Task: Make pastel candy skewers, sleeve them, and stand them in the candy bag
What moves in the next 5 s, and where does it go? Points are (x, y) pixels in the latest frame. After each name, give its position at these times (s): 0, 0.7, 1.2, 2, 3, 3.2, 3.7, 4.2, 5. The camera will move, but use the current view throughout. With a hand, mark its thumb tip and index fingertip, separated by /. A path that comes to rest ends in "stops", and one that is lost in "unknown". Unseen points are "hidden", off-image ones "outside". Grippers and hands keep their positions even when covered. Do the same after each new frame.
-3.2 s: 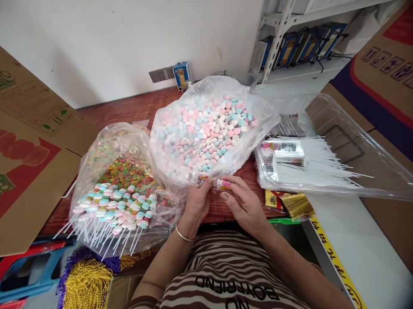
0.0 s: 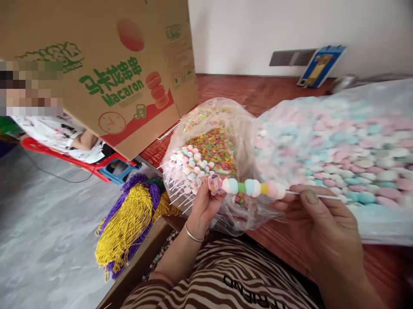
printed clear candy sleeve: (215, 184) (261, 184) (273, 185) (285, 179) (317, 180) (317, 181) (330, 183) (329, 187) (334, 177)
pastel candy skewer: (253, 188) (302, 209) (337, 224) (328, 224) (335, 217) (330, 216) (339, 216) (338, 214) (344, 212)
left hand: (210, 171)/(210, 184) (277, 183)/(264, 186) (293, 187)/(275, 183) (307, 184)/(287, 183) (343, 177)/(335, 177) (340, 176)/(332, 180) (341, 172)/(343, 184) (337, 170)/(342, 188) (362, 181)/(348, 177)

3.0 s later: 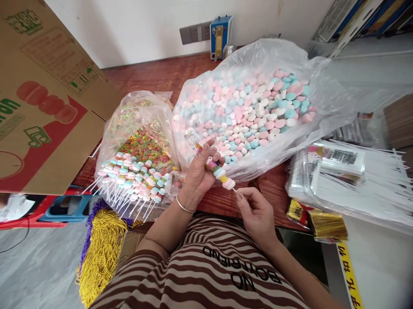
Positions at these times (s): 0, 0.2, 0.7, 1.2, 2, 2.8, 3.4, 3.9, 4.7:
printed clear candy sleeve: (201, 150) (204, 151) (209, 149) (211, 152) (210, 144) (235, 125) (219, 143) (227, 149) (229, 147)
pastel candy skewer: (219, 173) (219, 173) (221, 171) (222, 169) (225, 166) (241, 159) (236, 166) stops
left hand: (211, 142)/(213, 142) (212, 141)/(215, 145) (209, 139)/(219, 146) (207, 139)/(222, 148) (222, 140)/(221, 140) (220, 145)/(241, 124) (225, 121)/(229, 130) (231, 137)/(241, 146) (230, 139)/(239, 154)
right hand: (237, 195)/(234, 197) (233, 197)/(232, 195) (235, 189)/(233, 198) (236, 189)/(235, 195) (241, 188)/(238, 185) (252, 182)/(246, 189) (249, 191)/(245, 187) (250, 188)/(243, 197) (248, 189)/(239, 198)

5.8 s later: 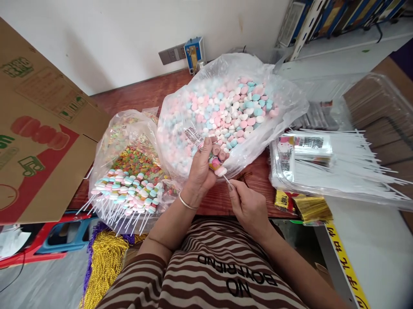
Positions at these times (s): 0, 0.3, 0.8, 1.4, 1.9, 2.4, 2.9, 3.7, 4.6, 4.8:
printed clear candy sleeve: (203, 150) (210, 144) (206, 150) (208, 149) (207, 157) (213, 152) (207, 156) (219, 148) (227, 145) (227, 149)
pastel candy skewer: (214, 162) (218, 159) (214, 163) (216, 163) (215, 167) (220, 163) (214, 166) (224, 158) (230, 152) (230, 153)
left hand: (211, 134)/(217, 142) (222, 144)/(227, 148) (211, 134)/(214, 144) (215, 134)/(223, 146) (200, 132)/(213, 132) (223, 142)/(228, 146) (209, 139)/(213, 136) (222, 144)/(230, 149) (235, 167)/(223, 153) (230, 168)/(227, 161)
right hand: (229, 186)/(225, 185) (230, 179)/(226, 187) (227, 183)/(225, 186) (229, 184)/(227, 191) (233, 185)/(228, 194) (232, 181)/(229, 182) (230, 186)/(224, 196) (235, 173)/(229, 186) (240, 175)/(236, 181) (238, 176)/(234, 181)

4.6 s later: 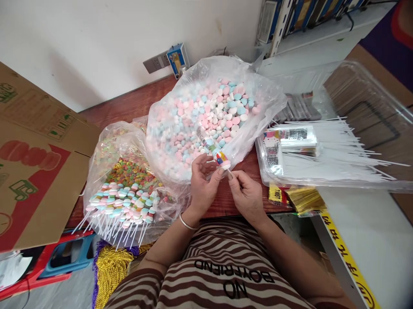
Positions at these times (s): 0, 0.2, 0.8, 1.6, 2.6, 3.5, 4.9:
printed clear candy sleeve: (213, 148) (214, 151) (211, 156) (191, 159) (196, 152) (192, 155) (203, 148)
pastel candy skewer: (217, 154) (217, 156) (214, 160) (197, 167) (200, 158) (197, 160) (204, 150)
left hand: (223, 169)/(211, 156) (218, 170)/(215, 163) (216, 173)/(220, 172) (192, 136)/(193, 141) (202, 152)/(210, 157) (184, 137)/(195, 144) (219, 160)/(224, 157)
right hand: (229, 176)/(226, 182) (227, 177)/(225, 182) (226, 178)/(222, 182) (216, 192)/(209, 190) (218, 173)/(219, 188) (215, 179)/(216, 186) (218, 174)/(216, 180)

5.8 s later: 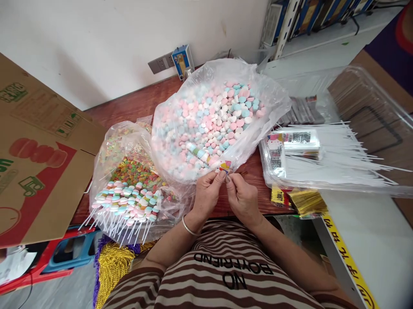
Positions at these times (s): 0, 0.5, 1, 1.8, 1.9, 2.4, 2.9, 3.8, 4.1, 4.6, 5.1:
printed clear candy sleeve: (208, 158) (212, 155) (205, 160) (198, 182) (204, 183) (216, 197) (229, 200) (229, 172) (241, 177) (226, 168) (227, 169)
pastel candy skewer: (209, 159) (213, 156) (207, 162) (198, 186) (203, 186) (215, 197) (228, 200) (227, 176) (238, 179) (224, 172) (226, 172)
gold twist tie: hidden hidden hidden (239, 181) (238, 180) (239, 180) (240, 190) (224, 190) (226, 192) (223, 187) (222, 186)
left hand: (225, 171)/(227, 184) (226, 173)/(227, 181) (225, 178)/(225, 171) (200, 194)/(201, 202) (203, 196)/(203, 205) (198, 200)/(204, 199) (212, 202)/(218, 201) (226, 189)/(224, 190) (223, 194)/(227, 187) (219, 188)/(224, 187) (221, 189)/(225, 180)
right hand: (226, 180)/(222, 183) (230, 182)/(223, 167) (228, 178)/(224, 181) (244, 185)/(242, 186) (241, 183)/(240, 184) (245, 182)/(243, 185) (241, 193)/(239, 192) (225, 189)/(227, 186) (227, 190)/(226, 192) (222, 191)/(223, 190) (223, 186)/(224, 190)

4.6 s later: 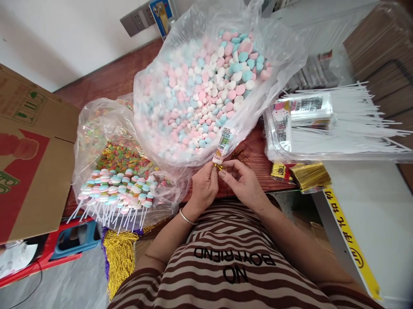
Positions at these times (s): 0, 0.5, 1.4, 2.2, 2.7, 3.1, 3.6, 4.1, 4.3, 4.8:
printed clear candy sleeve: (223, 146) (225, 147) (212, 196) (147, 246) hidden hidden hidden hidden hidden hidden
pastel candy skewer: (221, 150) (224, 150) (212, 194) (147, 246) hidden hidden hidden hidden hidden hidden
gold twist tie: (220, 167) (219, 167) (213, 183) hidden hidden hidden hidden hidden hidden hidden
printed clear candy sleeve: hidden hidden hidden hidden (275, 127) (279, 120) (223, 161) (202, 169) (201, 167) (195, 165)
left hand: (216, 169)/(221, 167) (218, 170)/(222, 160) (228, 224)/(246, 231) unknown
right hand: (219, 171)/(220, 170) (220, 166)/(222, 171) (215, 193)/(219, 200) (159, 247)/(163, 245) (277, 113)/(285, 110) (296, 95)/(291, 101) (243, 164)/(249, 167) (215, 171)/(220, 179) (218, 167)/(220, 174) (227, 177)/(221, 165)

